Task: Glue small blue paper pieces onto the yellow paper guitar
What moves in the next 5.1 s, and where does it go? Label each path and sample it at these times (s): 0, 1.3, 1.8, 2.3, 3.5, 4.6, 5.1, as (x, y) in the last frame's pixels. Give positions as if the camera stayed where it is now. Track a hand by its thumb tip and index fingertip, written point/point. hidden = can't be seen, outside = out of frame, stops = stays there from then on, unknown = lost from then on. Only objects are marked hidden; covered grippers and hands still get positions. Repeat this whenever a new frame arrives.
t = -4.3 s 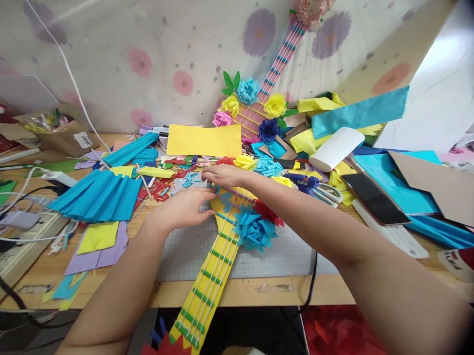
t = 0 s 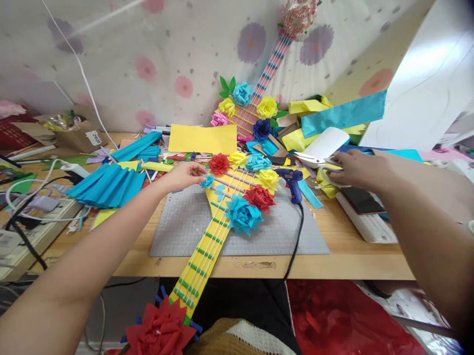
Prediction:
white-handled scissors: hidden (234, 176) (241, 179) (241, 176) (248, 177) (234, 174) (323, 156)
left hand: (208, 179)/(206, 176) (186, 155)/(187, 149) (158, 165)/(163, 163) (209, 182)/(207, 180) (213, 179)/(212, 180) (187, 167)/(185, 162) (186, 190)/(185, 187)

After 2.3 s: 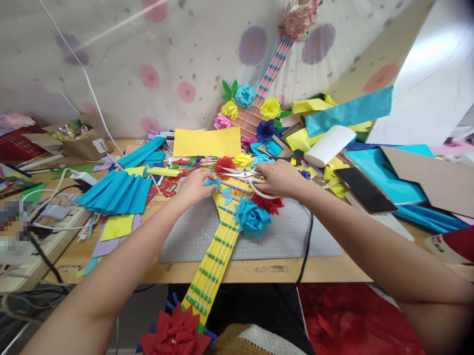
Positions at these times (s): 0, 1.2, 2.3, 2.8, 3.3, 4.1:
white-handled scissors: (248, 178) (255, 180) (241, 177) (331, 155) (317, 195) (320, 201)
left hand: (215, 186)/(214, 183) (219, 182)/(218, 184) (194, 171)/(191, 167) (193, 194)/(191, 191) (201, 200)/(196, 195) (205, 201)/(209, 194)
right hand: (253, 182)/(258, 178) (260, 184)/(262, 178) (245, 182)/(252, 178) (330, 166)/(338, 165) (315, 198)/(327, 200) (214, 203)/(211, 201)

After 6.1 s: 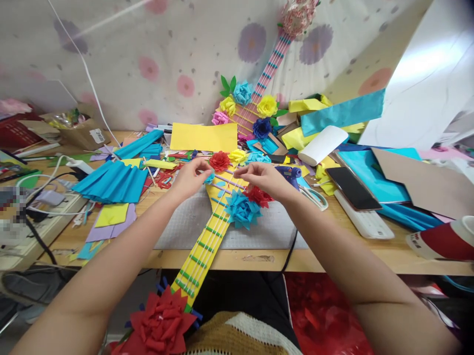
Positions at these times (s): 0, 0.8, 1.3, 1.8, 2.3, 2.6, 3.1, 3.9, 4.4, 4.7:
dark blue hot glue gun: (291, 175) (291, 175) (291, 175) (275, 167) (257, 160) (254, 168) (247, 175) (244, 176) (244, 174) (252, 167)
left hand: (211, 171)/(209, 171) (152, 158)/(144, 153) (198, 177)/(194, 170) (217, 182)/(213, 169) (219, 174)/(211, 162) (220, 174)/(212, 161) (215, 178)/(204, 164) (217, 179)/(205, 164) stops
right hand: (237, 177)/(250, 179) (202, 195)/(198, 192) (288, 142)/(291, 147) unknown

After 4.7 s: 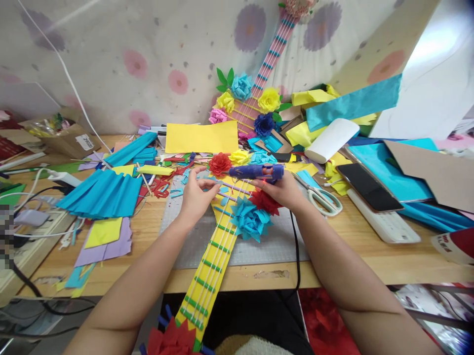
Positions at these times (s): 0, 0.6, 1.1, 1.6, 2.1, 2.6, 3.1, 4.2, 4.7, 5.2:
dark blue hot glue gun: (261, 173) (318, 164) (323, 162) (307, 170) (315, 166) (317, 165) (316, 166) (317, 166) (318, 165) (240, 181)
small blue paper piece: hidden hidden hidden hidden hidden hidden hidden (198, 202) (200, 203) (204, 194)
left hand: (222, 185)/(207, 170) (219, 183)/(205, 174) (212, 182)/(200, 174) (207, 180)/(202, 178) (206, 182)/(199, 179) (205, 200)/(202, 199) (180, 197)/(178, 194) (199, 199)/(186, 193) (203, 202)/(194, 202) (203, 197)/(194, 190)
right hand: (250, 181)/(256, 181) (307, 169)/(305, 177) (306, 165)/(302, 174) (294, 175)/(299, 181) (302, 171)/(301, 178) (303, 170)/(301, 177) (302, 171)/(300, 177) (303, 170)/(301, 177) (304, 170)/(301, 176) (235, 195)/(235, 189)

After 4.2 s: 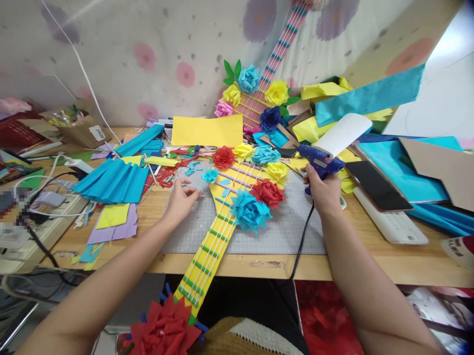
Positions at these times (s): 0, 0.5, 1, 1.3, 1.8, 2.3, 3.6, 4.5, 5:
dark blue hot glue gun: (321, 161) (322, 160) (240, 173) (237, 172) (236, 170) (240, 168) (298, 152) (320, 149) (321, 149)
small blue paper piece: (200, 192) (201, 193) (205, 184) (205, 184) (205, 184) (205, 183) (204, 190) (209, 184) (211, 182)
left hand: (200, 190)/(189, 184) (204, 192)/(196, 192) (204, 187)/(195, 180) (204, 187)/(195, 178) (205, 186)/(195, 178) (205, 185)/(195, 178) (207, 196)/(202, 190) (208, 185)/(206, 189) (209, 182)/(207, 186)
right hand: (306, 165)/(304, 172) (307, 165)/(304, 171) (235, 185)/(235, 180) (233, 183)/(233, 178) (231, 182)/(232, 177) (234, 180)/(234, 175) (283, 158)/(289, 170) (308, 153)/(309, 164) (310, 152)/(310, 163)

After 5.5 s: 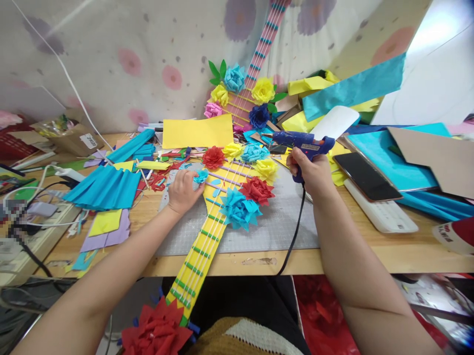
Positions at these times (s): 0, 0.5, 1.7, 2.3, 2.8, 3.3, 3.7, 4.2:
dark blue hot glue gun: (303, 143) (302, 145) (297, 148) (289, 152) stops
left hand: (201, 182)/(196, 177) (198, 182)/(194, 171) (190, 177)/(187, 169) (212, 195)/(213, 194) stops
right hand: (292, 148)/(294, 161) (291, 149)/(293, 161) (286, 151)/(288, 163) (278, 158)/(281, 168) stops

